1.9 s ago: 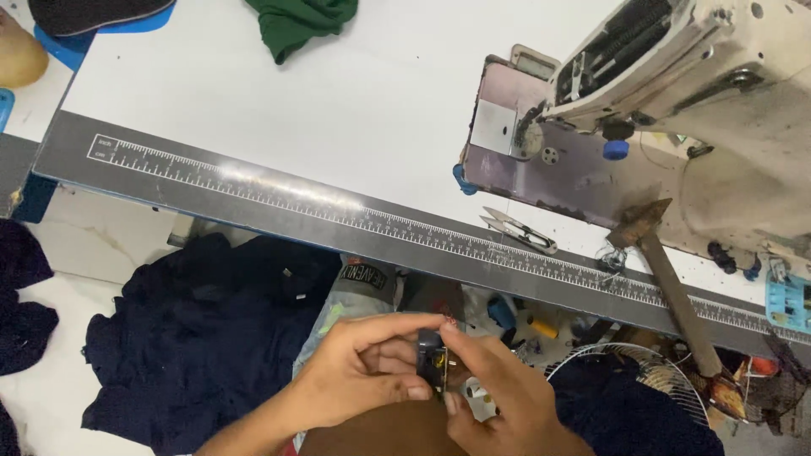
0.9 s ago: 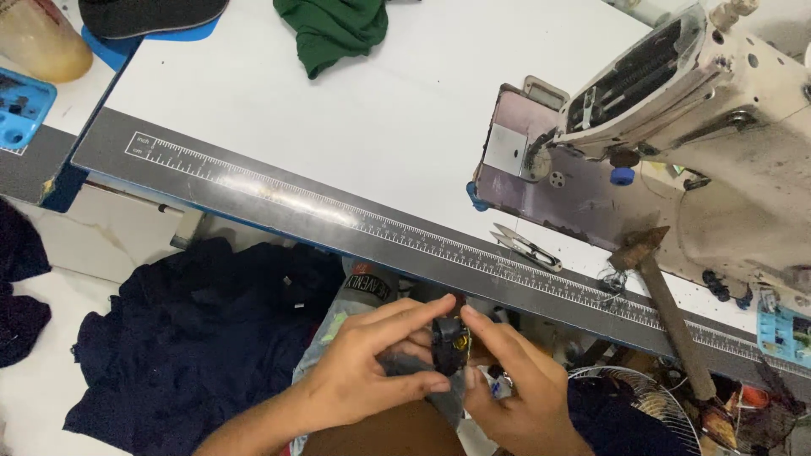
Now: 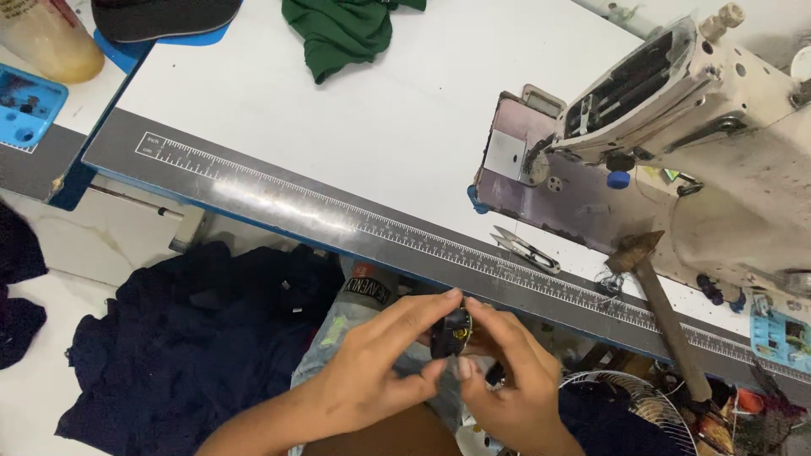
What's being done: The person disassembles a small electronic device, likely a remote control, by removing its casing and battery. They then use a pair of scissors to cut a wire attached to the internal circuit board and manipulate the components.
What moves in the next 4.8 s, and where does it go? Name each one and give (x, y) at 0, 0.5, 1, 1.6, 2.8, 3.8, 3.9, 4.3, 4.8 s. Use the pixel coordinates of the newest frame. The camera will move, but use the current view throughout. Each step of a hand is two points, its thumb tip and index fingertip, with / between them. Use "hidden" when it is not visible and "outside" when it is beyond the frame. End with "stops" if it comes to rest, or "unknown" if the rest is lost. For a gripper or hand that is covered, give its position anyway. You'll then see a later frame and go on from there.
black plastic device casing: (447, 334) (435, 350) (439, 357) (428, 347) (428, 329) (429, 321) (417, 329) (409, 333) (410, 338)
green circuit board with battery: (464, 334) (455, 346) (472, 359) (508, 376) (492, 367) (489, 341) (488, 342) (483, 341) (474, 348)
left hand: (442, 362)/(457, 298) (438, 381)/(447, 314) (418, 376)/(456, 304) (409, 357)/(459, 300) (401, 353)/(449, 275) (402, 349)/(451, 291) (388, 352)/(447, 309) (419, 368)/(430, 321) (459, 360)/(446, 313)
right hand: (468, 351)/(471, 305) (445, 375)/(454, 320) (460, 379)/(467, 324) (512, 391)/(494, 333) (498, 376)/(481, 329) (485, 365)/(491, 317) (488, 366)/(486, 316) (483, 361)/(476, 315) (476, 371)/(465, 323)

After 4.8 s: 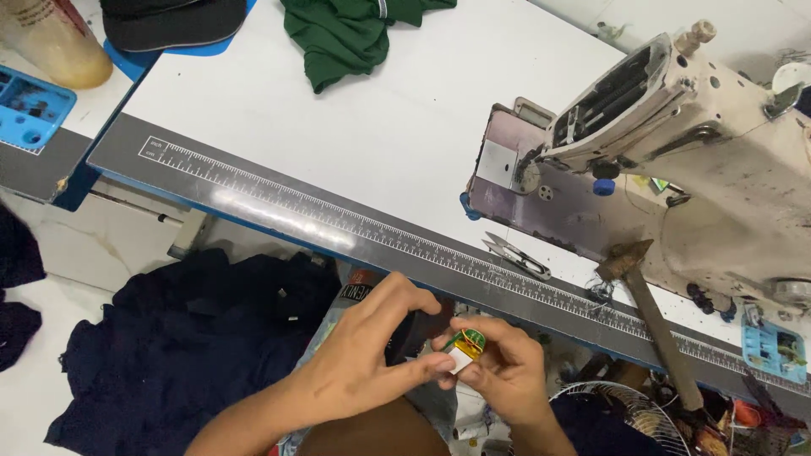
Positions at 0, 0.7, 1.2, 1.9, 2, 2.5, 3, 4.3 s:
green circuit board with battery: (464, 350) (462, 348) (460, 350) (454, 343) (452, 341) (447, 338) (453, 339) (457, 330)
left hand: (447, 358)/(436, 313) (439, 366)/(443, 360) (437, 373)/(435, 366) (430, 363)/(431, 358) (429, 360)/(428, 357) (432, 354)/(424, 355) (442, 359)/(432, 346) (447, 343)/(443, 326)
right hand: (465, 371)/(456, 325) (462, 380)/(474, 320) (458, 384)/(476, 325) (457, 373)/(462, 314) (456, 371)/(461, 313) (456, 364)/(451, 307) (460, 369)/(457, 312) (474, 341)/(453, 310)

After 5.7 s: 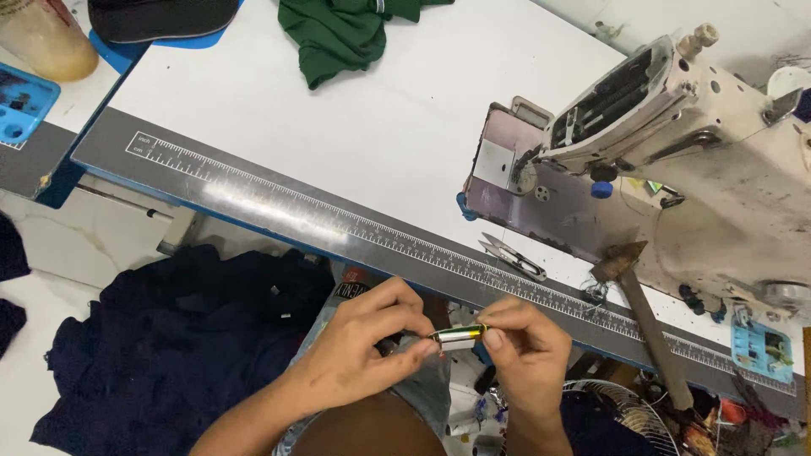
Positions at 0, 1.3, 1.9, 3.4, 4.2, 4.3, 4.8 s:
black plastic device casing: hidden hidden hidden (425, 437) (424, 446) (420, 440) (398, 411)
green circuit board with battery: (459, 337) (461, 378) (459, 384) (465, 406) (471, 419) (470, 417) (456, 414)
left hand: (433, 346)/(433, 338) (444, 355)/(450, 356) (449, 353)/(454, 351) (442, 414)/(435, 422) (455, 428)/(444, 427) (459, 429)/(442, 423) (445, 413)/(429, 399)
right hand: (488, 331)/(482, 325) (476, 412)/(486, 374) (471, 408)/(470, 377) (468, 416)/(465, 381) (468, 424)/(469, 386) (469, 427)/(469, 390) (452, 429)/(461, 390)

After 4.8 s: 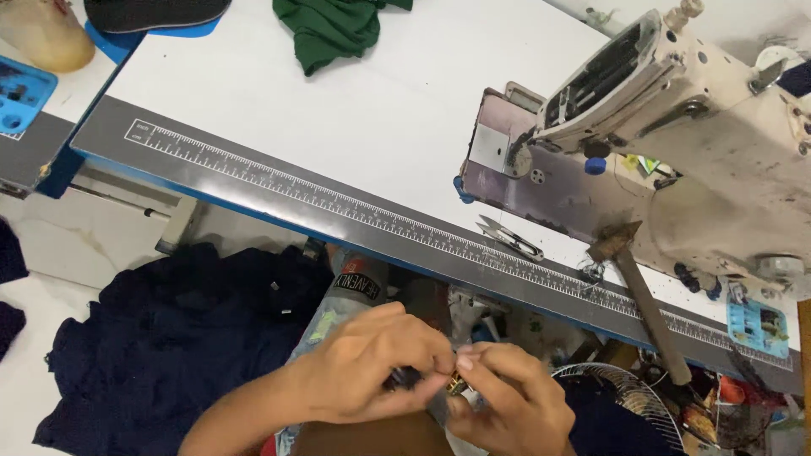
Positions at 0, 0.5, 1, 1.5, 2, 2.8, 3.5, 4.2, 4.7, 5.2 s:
black plastic device casing: (400, 377) (399, 376) (397, 375) (411, 391) (419, 395) hidden hidden (405, 329) (386, 325) (381, 323)
green circuit board with battery: (457, 381) (460, 389) (458, 389) (467, 382) (469, 375) (504, 340) (486, 341) (505, 326) (485, 319) (458, 300)
left hand: (447, 380)/(431, 364) (440, 379)/(415, 364) (437, 378)/(402, 366) (455, 384)/(423, 379) (457, 384)/(427, 385) (465, 365)/(460, 350) (460, 348)/(452, 348) (392, 269)/(466, 296) (370, 263)/(454, 281) (369, 256)/(452, 282)
right hand: (454, 398)/(462, 362) (446, 405)/(497, 380) (450, 407)/(484, 386) (476, 400)/(502, 371) (482, 388)/(508, 363) (525, 342)/(516, 309) (510, 349)/(508, 322) (523, 335)/(521, 305) (502, 329)/(497, 297) (474, 305)/(468, 275)

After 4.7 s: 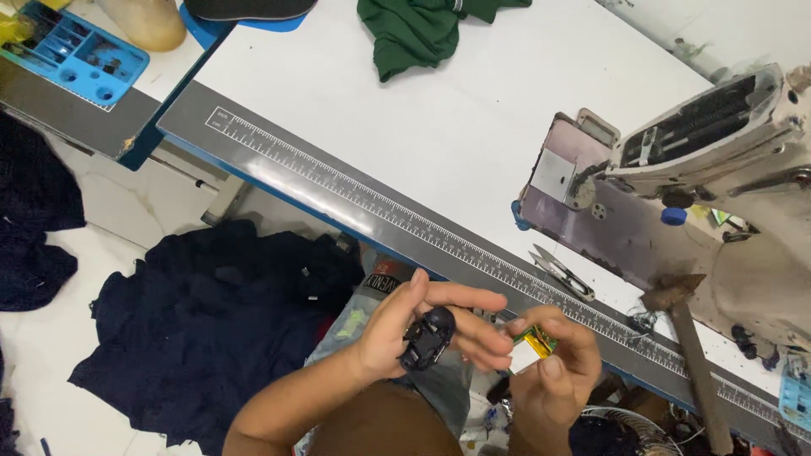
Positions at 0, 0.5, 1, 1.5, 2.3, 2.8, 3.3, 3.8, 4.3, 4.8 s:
black plastic device casing: (427, 338) (421, 334) (439, 330) (451, 320) (476, 328) (440, 326) (447, 351) (467, 396) (478, 389) (498, 375)
green circuit board with battery: (530, 348) (503, 323) (536, 290) (537, 279) stops
left hand: (421, 273)/(502, 304) (417, 264)/(498, 304) (406, 303)/(499, 301) (404, 303)/(505, 285) (457, 325)/(524, 296) (421, 260)/(453, 302) (414, 271)/(451, 304) (445, 362)/(454, 370) (448, 403)/(462, 390) (476, 392)/(477, 381)
right hand: (547, 363)/(546, 328) (520, 332)/(516, 300) (532, 287)/(542, 258) (512, 311)/(519, 289) (460, 342)/(483, 346) (456, 355)/(462, 338) (455, 367)/(464, 320) (474, 418)/(486, 364) (489, 397)/(494, 350) (505, 382)/(512, 347)

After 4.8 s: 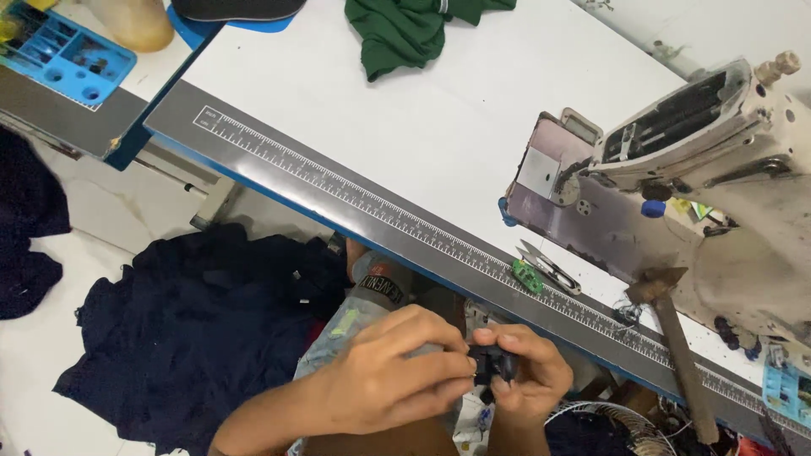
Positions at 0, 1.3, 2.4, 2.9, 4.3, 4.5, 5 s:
black plastic device casing: (489, 366) (471, 349) (462, 337) (463, 338) (468, 353) stops
left hand: (467, 380)/(468, 369) (448, 345)/(451, 333) (444, 346)/(460, 315) (438, 338)/(451, 317) (450, 377)/(462, 325) (447, 379)/(461, 323) (448, 385)/(460, 324)
right hand: (497, 374)/(502, 340) (490, 356)/(487, 324) (478, 343)/(488, 311) (480, 355)/(485, 318) (469, 379)/(484, 341) stops

